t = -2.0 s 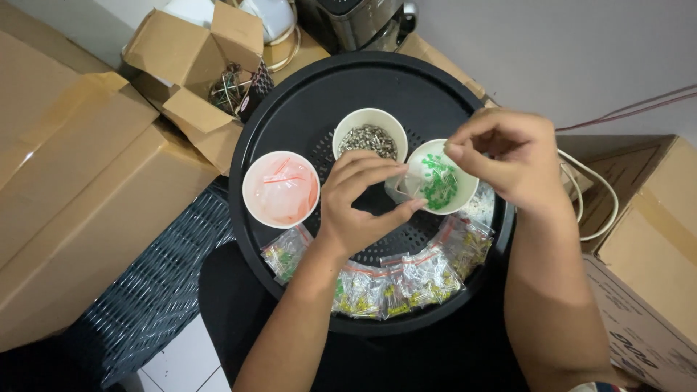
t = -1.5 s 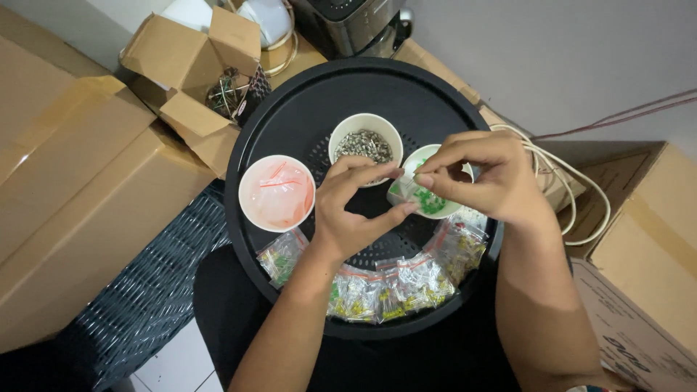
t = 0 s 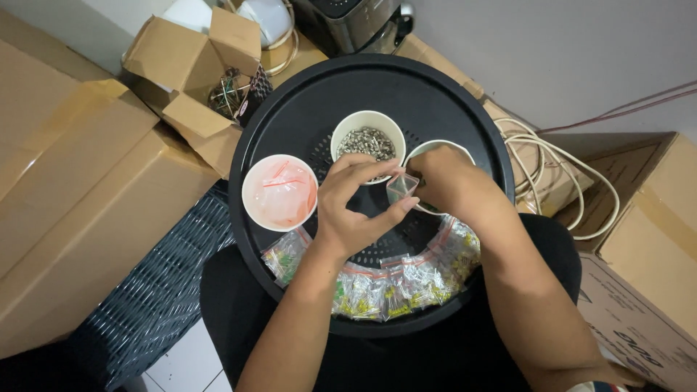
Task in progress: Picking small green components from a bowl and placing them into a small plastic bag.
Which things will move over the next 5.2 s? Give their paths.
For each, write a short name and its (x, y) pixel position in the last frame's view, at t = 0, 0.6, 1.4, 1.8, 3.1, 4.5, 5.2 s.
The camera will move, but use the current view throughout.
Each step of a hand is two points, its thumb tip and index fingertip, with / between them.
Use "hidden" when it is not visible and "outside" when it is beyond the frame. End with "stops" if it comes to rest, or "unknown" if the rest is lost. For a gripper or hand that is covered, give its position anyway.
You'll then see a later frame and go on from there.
small green LED: hidden hidden (419, 169) (406, 177) hidden hidden hidden
small green LED: hidden hidden hidden hidden hidden (418, 161) (406, 173)
right hand: (421, 191)/(414, 184) (422, 187)/(412, 179) (427, 168)/(423, 164) (410, 175)/(407, 171) (425, 191)/(428, 185) (421, 164)/(427, 149) (411, 178)/(413, 172)

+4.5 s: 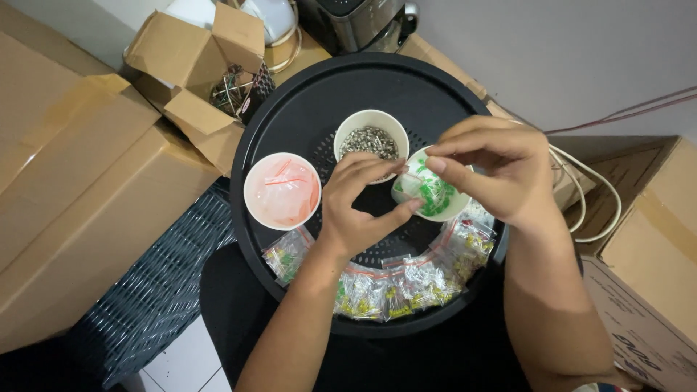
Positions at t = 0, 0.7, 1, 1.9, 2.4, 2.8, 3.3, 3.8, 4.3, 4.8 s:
small green LED: (423, 161) (410, 173) (411, 177) hidden hidden hidden hidden hidden hidden hidden
left hand: (420, 198)/(401, 159) (418, 198)/(399, 156) (417, 197)/(400, 157) (413, 191)/(394, 155) (414, 190)/(395, 156) (412, 191)/(402, 165) (416, 193)/(403, 166) (415, 192)/(401, 166) (416, 196)/(397, 157) (406, 189)/(390, 160)
right hand: (425, 164)/(431, 149) (415, 178)/(418, 172) (413, 178)/(418, 172) (417, 200)/(415, 194) (419, 198)/(416, 193) (430, 154)/(425, 150) (439, 183)/(422, 151) (444, 167)/(431, 131) (421, 178)/(422, 145) (423, 151)/(421, 128)

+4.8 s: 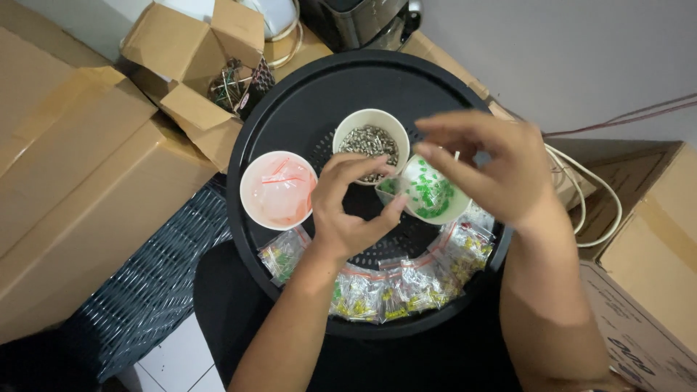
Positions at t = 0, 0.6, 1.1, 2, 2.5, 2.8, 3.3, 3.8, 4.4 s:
small clear zip bag: (391, 189) (393, 183) (389, 176) (388, 178) (403, 184) (404, 183) (399, 180) (393, 181) (391, 180)
small green LED: hidden hidden hidden hidden hidden (438, 127) (418, 167) (399, 178) hidden
left hand: (402, 192)/(386, 162) (407, 193)/(386, 159) (401, 184)/(380, 152) (399, 189)/(378, 158) (415, 197)/(397, 163) (417, 197)/(399, 163) (413, 189)/(394, 159) (405, 190)/(381, 158) (405, 189)/(379, 157)
right hand: (420, 153)/(419, 130) (395, 127)/(405, 126) (397, 151)/(404, 148) (446, 129)/(447, 138) (462, 142)/(452, 152) (448, 119)/(440, 127) (431, 166)/(429, 164) (414, 181)/(402, 176) (434, 171)/(424, 180)

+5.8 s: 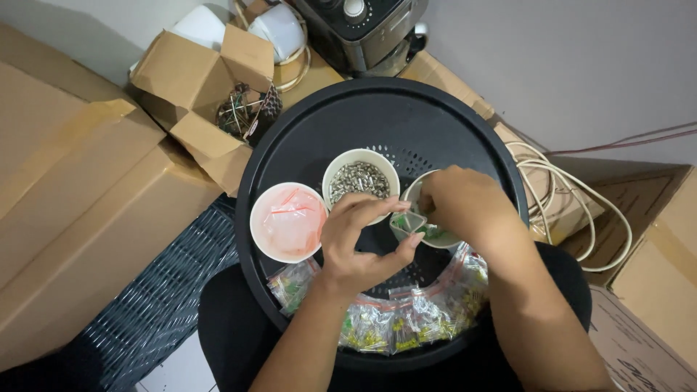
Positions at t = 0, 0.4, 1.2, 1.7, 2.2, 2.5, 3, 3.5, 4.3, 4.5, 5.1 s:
small green LED: hidden hidden (450, 208) (467, 204) (444, 220) (436, 220) (442, 210) hidden hidden hidden hidden
small green LED: hidden hidden hidden hidden hidden hidden hidden hidden hidden (432, 187) (439, 217)
left hand: (416, 227)/(395, 195) (420, 230)/(400, 196) (423, 231)/(403, 202) (424, 231)/(404, 201) (428, 236)/(407, 204) (429, 239)/(406, 203) (427, 236)/(402, 203) (422, 233)/(398, 193) (422, 233)/(399, 193) (424, 234)/(398, 200) (426, 235)/(400, 199)
right hand: (432, 216)/(433, 216) (440, 214)/(433, 214) (459, 216)/(454, 207) (471, 215)/(475, 201) (454, 231)/(452, 213) (449, 229)/(445, 212) (453, 219)/(447, 208) (437, 218)/(431, 208) (429, 219)/(420, 218) (442, 196)/(435, 186) (453, 223)/(452, 203)

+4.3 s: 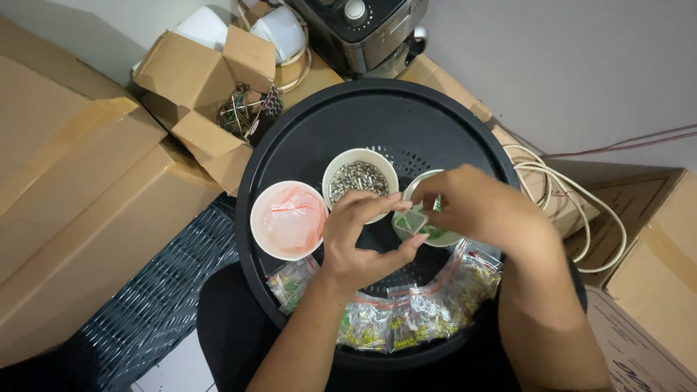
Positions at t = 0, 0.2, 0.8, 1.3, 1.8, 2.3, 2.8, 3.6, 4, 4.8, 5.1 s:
small clear zip bag: (409, 222) (409, 223) (415, 224) (416, 223) (386, 223) (377, 234) (378, 235) (381, 237) (382, 237) (419, 232) (420, 233)
small green LED: hidden (430, 186) (437, 214) (433, 211) hidden hidden hidden hidden hidden hidden hidden
pinch of small silver metal parts: hidden hidden hidden hidden hidden hidden hidden hidden (362, 189) (450, 215) (438, 223)
left hand: (420, 231)/(398, 191) (421, 232)/(397, 198) (424, 232)/(398, 198) (425, 232)/(399, 197) (399, 231)/(361, 201) (392, 240)/(346, 201) (393, 241)/(345, 204) (397, 243)/(346, 205) (397, 245)/(346, 206) (432, 242)/(393, 200) (432, 242)/(394, 200)
right hand: (427, 218)/(418, 217) (439, 195)/(433, 184) (450, 219)/(449, 200) (447, 219)/(447, 204) (395, 186)/(387, 176) (364, 195)/(375, 198) (351, 205)/(357, 205) (351, 201)/(356, 208) (350, 206)/(353, 198) (450, 226)/(454, 202) (442, 234)/(441, 213)

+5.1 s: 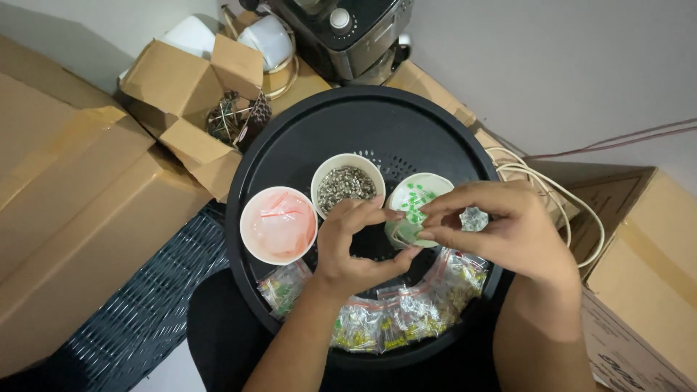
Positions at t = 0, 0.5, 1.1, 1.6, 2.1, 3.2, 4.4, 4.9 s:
small clear zip bag: (406, 233) (404, 234) (395, 217) (387, 209) (393, 214) (423, 215) (354, 334) (349, 334)
left hand: (418, 242)/(380, 201) (416, 242)/(382, 203) (401, 226)/(376, 184) (374, 209)/(362, 179) (387, 208)/(388, 204) (424, 235)/(411, 216) (349, 357)/(336, 338) (344, 361)/(331, 362)
right hand: (427, 234)/(425, 213) (422, 242)/(420, 225) (414, 189)/(408, 178) (390, 214)/(384, 195) (395, 214)/(392, 202) (422, 208)/(427, 199) (365, 324)/(366, 322) (350, 323)/(355, 320)

